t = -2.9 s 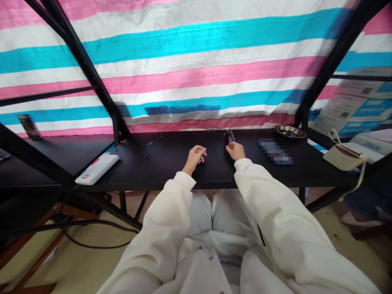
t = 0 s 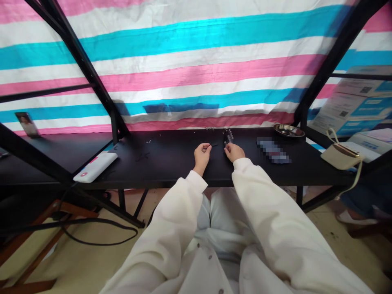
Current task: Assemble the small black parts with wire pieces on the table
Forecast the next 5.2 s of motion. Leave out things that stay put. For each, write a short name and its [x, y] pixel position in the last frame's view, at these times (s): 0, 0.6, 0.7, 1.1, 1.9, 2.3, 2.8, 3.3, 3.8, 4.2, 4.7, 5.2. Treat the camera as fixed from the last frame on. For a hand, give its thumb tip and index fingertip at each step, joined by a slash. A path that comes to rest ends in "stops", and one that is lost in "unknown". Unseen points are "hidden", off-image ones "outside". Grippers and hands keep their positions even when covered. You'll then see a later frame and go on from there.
black pen-like barrel: [225, 145] [221, 148] [220, 148] [218, 149] [184, 139] [163, 141] stops
thin wire piece: hidden hidden hidden hidden hidden hidden hidden hidden hidden [224, 139] [221, 144] [205, 148]
left hand: [211, 147]/[210, 146] [213, 147]/[213, 145] [214, 148]/[214, 146] [216, 148]/[215, 147] [189, 142]/[187, 144] [167, 145]/[164, 146] [167, 148]/[163, 147] [188, 155]/[185, 153] [223, 150]/[227, 141] [220, 146]/[221, 147] [221, 146]/[218, 145] [203, 150]/[203, 149]
right hand: [226, 149]/[226, 149] [223, 151]/[223, 150] [223, 151]/[223, 150] [221, 150]/[221, 150] [219, 151]/[217, 150] [220, 151]/[218, 150] [220, 151]/[220, 150] [233, 149]/[234, 146] [228, 147]/[232, 145] [228, 146]/[232, 145] [229, 146]/[231, 145] [218, 150]/[219, 151]

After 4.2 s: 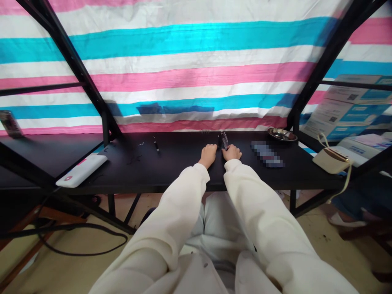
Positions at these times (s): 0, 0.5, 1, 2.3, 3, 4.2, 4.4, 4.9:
black pen-like barrel: hidden hidden [214, 148] [204, 153] [200, 152] [161, 145] stops
thin wire piece: [219, 143] [216, 147] [199, 152] [200, 152] hidden hidden hidden hidden
left hand: [215, 150]/[216, 150] [216, 150]/[213, 148] [198, 153]/[198, 152] [199, 153]/[203, 150] [202, 152]/[200, 154] [165, 150]/[161, 150] [165, 151]/[161, 152] [202, 153]/[203, 147]
right hand: [223, 150]/[227, 149] [224, 149]/[226, 149] [213, 154]/[214, 154] [207, 155]/[207, 154] [203, 156]/[204, 157] [204, 156]/[204, 157] [215, 153]/[215, 154] [225, 150]/[228, 149]

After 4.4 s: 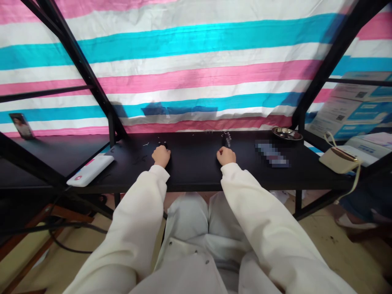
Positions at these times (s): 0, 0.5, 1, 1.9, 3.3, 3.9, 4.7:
black pen-like barrel: hidden hidden hidden [227, 145] [208, 150] [206, 150] [203, 149]
thin wire piece: hidden hidden [225, 139] [201, 149] [202, 149] hidden hidden
left hand: [170, 151]/[165, 152] [206, 152]/[207, 147] [223, 149]/[225, 138] [198, 147]/[198, 146] [199, 148]/[199, 146] [203, 151]/[204, 145] [203, 150]/[202, 145]
right hand: [219, 152]/[218, 153] [229, 149]/[232, 148] [228, 147]/[230, 146] [226, 149]/[226, 149] [210, 154]/[211, 155] [209, 153]/[210, 153] [207, 153]/[208, 156]

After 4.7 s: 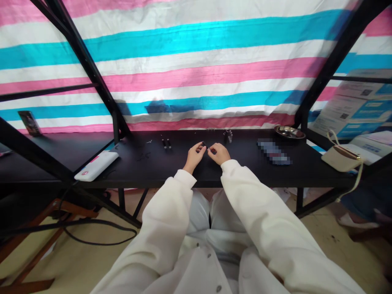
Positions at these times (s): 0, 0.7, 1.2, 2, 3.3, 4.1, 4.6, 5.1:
black pen-like barrel: [205, 146] [204, 146] [204, 147] [173, 142] stops
black pen-like barrel: hidden hidden hidden hidden hidden hidden [230, 137] [221, 144]
thin wire piece: hidden hidden hidden hidden hidden [226, 135] [222, 139] [205, 146]
left hand: [205, 148]/[204, 142] [206, 147]/[206, 148] [208, 148]/[205, 151] [176, 147]/[174, 147] [201, 156]/[197, 156] [225, 144]/[226, 135] [221, 141]/[220, 139] [202, 148]/[201, 147]
right hand: [209, 150]/[210, 153] [207, 150]/[208, 153] [207, 151]/[207, 152] [209, 152]/[206, 153] [216, 151]/[214, 153] [229, 144]/[231, 142] [228, 143]/[229, 143] [220, 148]/[220, 149]

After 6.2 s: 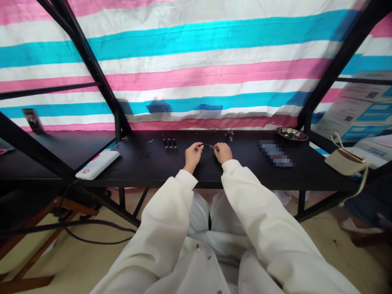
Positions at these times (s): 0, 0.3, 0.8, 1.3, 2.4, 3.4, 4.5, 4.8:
black pen-like barrel: [211, 146] [210, 145] [211, 145] [208, 147] [179, 142] stops
left hand: [202, 146]/[202, 144] [203, 147]/[202, 140] [208, 153]/[206, 142] [206, 147]/[205, 145] [182, 146]/[179, 146] [201, 149]/[199, 157] stops
right hand: [216, 149]/[214, 149] [215, 148]/[214, 149] [215, 148]/[213, 148] [210, 150]/[208, 149] [206, 153]/[209, 156] [230, 141]/[232, 139] [228, 139]/[228, 139] [225, 140]/[224, 140]

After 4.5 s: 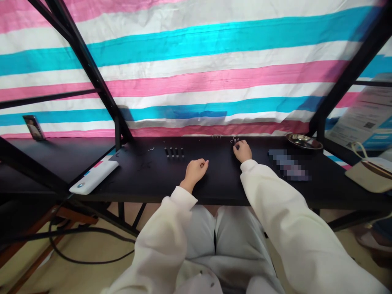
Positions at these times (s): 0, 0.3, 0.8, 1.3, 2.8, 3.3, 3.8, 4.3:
black pen-like barrel: [235, 145] [232, 145] [230, 146] [216, 152] [211, 157] stops
thin wire piece: hidden hidden [228, 143] [208, 157] stops
left hand: [208, 162]/[205, 170] [207, 162]/[204, 170] [207, 161]/[204, 170] [210, 162]/[210, 157] [205, 156]/[206, 154] stops
right hand: [234, 147]/[234, 147] [231, 148]/[229, 147] [228, 147]/[228, 148] [210, 157]/[212, 158] [217, 160]/[214, 160] stops

